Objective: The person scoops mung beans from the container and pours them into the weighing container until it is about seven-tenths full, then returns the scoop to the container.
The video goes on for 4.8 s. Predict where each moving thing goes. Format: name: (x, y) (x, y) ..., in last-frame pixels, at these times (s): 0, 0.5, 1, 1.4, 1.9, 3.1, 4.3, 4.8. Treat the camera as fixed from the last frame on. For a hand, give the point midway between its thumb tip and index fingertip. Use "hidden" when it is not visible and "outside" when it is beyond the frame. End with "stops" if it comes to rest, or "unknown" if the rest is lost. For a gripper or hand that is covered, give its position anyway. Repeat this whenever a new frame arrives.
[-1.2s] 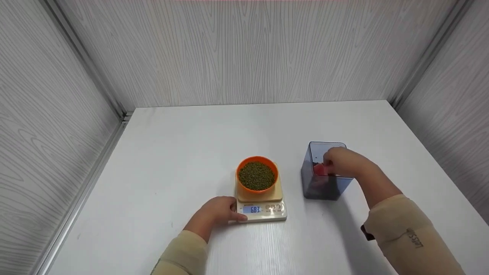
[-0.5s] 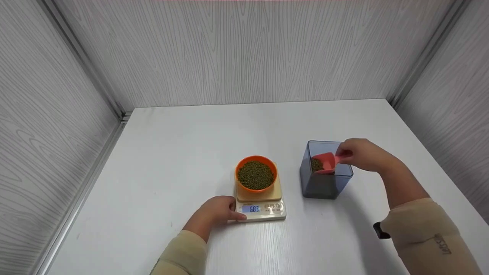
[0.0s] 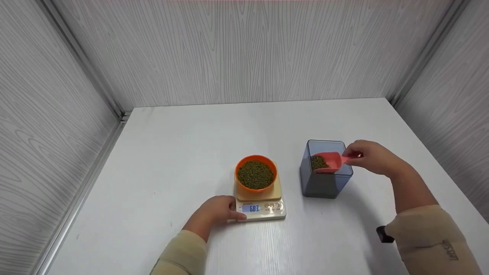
red plastic scoop: (329, 162) (333, 161) (334, 158) (329, 153) (299, 157) (282, 161) (272, 159) (278, 157)
right hand: (341, 157) (345, 156) (347, 157) (341, 152) (314, 153) (294, 156) (285, 153) (291, 152)

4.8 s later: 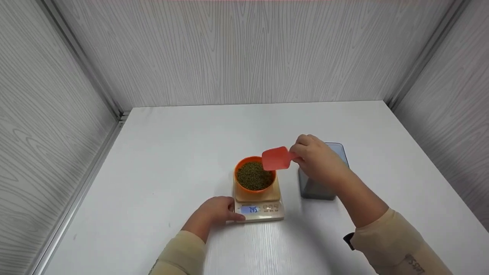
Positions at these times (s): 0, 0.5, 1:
red plastic scoop: (277, 158) (316, 144) (321, 161)
right hand: (290, 153) (333, 141) (334, 153)

